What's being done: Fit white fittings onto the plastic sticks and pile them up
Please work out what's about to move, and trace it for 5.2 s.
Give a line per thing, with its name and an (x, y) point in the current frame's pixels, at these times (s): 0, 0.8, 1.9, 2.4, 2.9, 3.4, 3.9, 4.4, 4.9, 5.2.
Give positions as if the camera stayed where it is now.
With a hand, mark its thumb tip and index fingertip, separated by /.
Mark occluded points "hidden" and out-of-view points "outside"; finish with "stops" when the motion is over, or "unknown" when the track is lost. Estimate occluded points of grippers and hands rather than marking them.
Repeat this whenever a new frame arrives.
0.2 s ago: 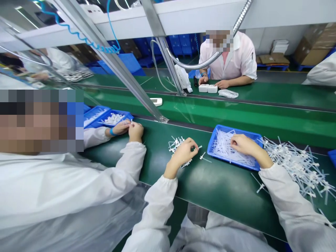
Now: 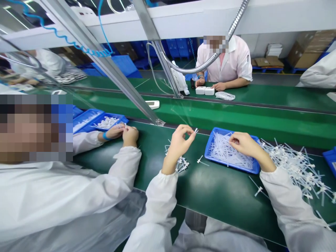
white fitting with short tube: (195, 132) (234, 127) (239, 133) (239, 130) (240, 130) (242, 131) (242, 132) (245, 134) hidden hidden
thin translucent plastic stick: hidden (245, 133) (256, 131) (258, 131) (257, 131) (258, 134) (258, 133) (265, 131) hidden hidden
left hand: (195, 134)/(195, 136) (235, 129)/(231, 132) (241, 133)/(237, 131) (239, 132)/(239, 130) (240, 131)/(241, 130) (240, 133)/(242, 131) (241, 133)/(242, 132) (237, 144)/(236, 138) (184, 150)/(185, 149) (184, 150)/(184, 150)
right hand: (232, 143)/(231, 145) (247, 130)/(249, 133) (243, 131)/(249, 131) (244, 131)/(252, 131) (242, 130)/(250, 131) (242, 130)/(250, 134) (241, 132)/(251, 137) (247, 132)/(255, 127) unknown

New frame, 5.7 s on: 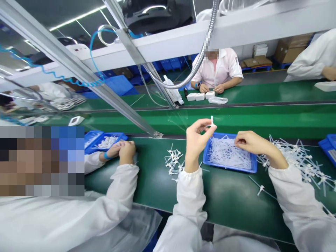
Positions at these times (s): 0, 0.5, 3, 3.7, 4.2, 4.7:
white fitting with short tube: (212, 122) (233, 130) hidden hidden hidden hidden
white fitting with short tube: hidden hidden hidden (188, 148) (223, 130) (229, 129)
left hand: (215, 125)/(212, 122) (234, 131)/(233, 130) (184, 163)/(182, 161) (190, 143)/(188, 141) (222, 123)/(221, 125) (232, 129)/(232, 125)
right hand: (236, 144)/(235, 146) (235, 130)/(240, 130) (267, 138)/(271, 125) (231, 151)/(230, 151) (237, 131)/(240, 133) unknown

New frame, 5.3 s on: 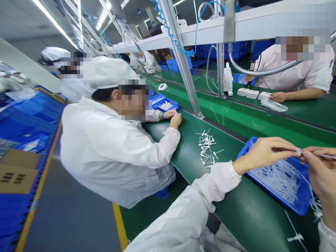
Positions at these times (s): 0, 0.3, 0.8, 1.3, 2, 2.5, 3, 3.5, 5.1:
thin translucent plastic stick: (320, 155) (326, 157) (318, 156) (313, 158) (327, 166) (321, 161) hidden hidden hidden
white fitting with short tube: hidden hidden hidden hidden hidden hidden hidden (265, 136) (300, 158)
left hand: (301, 155)/(300, 154) (303, 155)/(301, 153) (302, 154)/(299, 152) (303, 158)/(299, 156) (301, 160)/(296, 159) (295, 154)/(292, 145) (218, 154)/(218, 152) (265, 137)/(260, 136) (301, 160)/(298, 157)
right hand: (299, 153)/(315, 154) (308, 153)/(325, 155) (300, 155)/(316, 155) (296, 154)/(315, 161) (297, 157)/(312, 161) (304, 157)/(312, 153) outside (271, 169)/(269, 169) (307, 156)/(314, 161)

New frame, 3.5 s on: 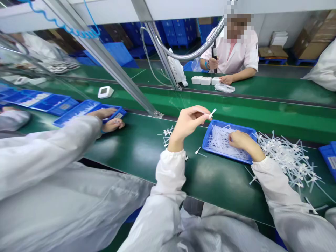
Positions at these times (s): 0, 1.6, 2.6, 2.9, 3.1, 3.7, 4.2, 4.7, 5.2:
white fitting with short tube: (212, 115) (240, 124) hidden hidden hidden hidden hidden hidden hidden
white fitting with short tube: (197, 152) (197, 152) (197, 152) (199, 151) (197, 148) (223, 107) (233, 113) (244, 119) (245, 120)
left hand: (211, 116)/(209, 116) (241, 125)/(239, 124) (203, 125)/(206, 127) (201, 151)/(200, 148) (197, 147)/(197, 147) (217, 104)/(219, 104) (236, 114)/(234, 114) (247, 123)/(249, 121) (249, 124)/(248, 122)
right hand: (231, 141)/(231, 141) (241, 121)/(249, 123) unknown

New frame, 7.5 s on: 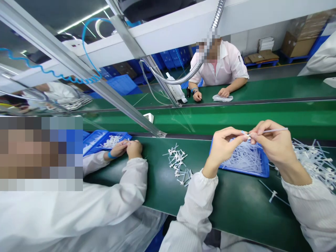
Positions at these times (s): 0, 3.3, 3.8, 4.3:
right hand: (248, 135)/(257, 135) (233, 148)/(233, 148) (233, 148)/(234, 148) (232, 150)/(233, 150)

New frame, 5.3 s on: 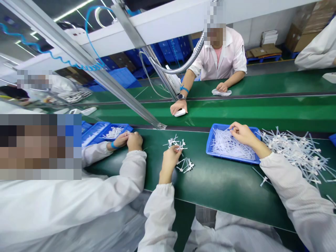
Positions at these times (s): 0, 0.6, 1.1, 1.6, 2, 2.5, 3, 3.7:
white fitting with short tube: hidden (212, 129) (230, 126) (237, 126) (239, 127) (237, 127) (238, 129) (256, 126)
thin translucent plastic stick: (227, 130) (226, 128) (249, 118) (257, 122) (258, 123) (256, 126) (254, 124) (271, 114)
left hand: (180, 150)/(180, 148) (215, 134)/(208, 131) (233, 129)/(231, 127) (239, 128)/(239, 127) (241, 128)/(239, 127) (237, 130)/(237, 129) (240, 131)/(238, 130) (220, 130)/(224, 134)
right hand: (230, 132)/(230, 131) (231, 128)/(233, 127) (245, 124)/(247, 124) (241, 123)/(247, 124) (241, 127)/(249, 125) (238, 129)/(245, 130) (239, 129)/(246, 127) (254, 122)/(257, 110)

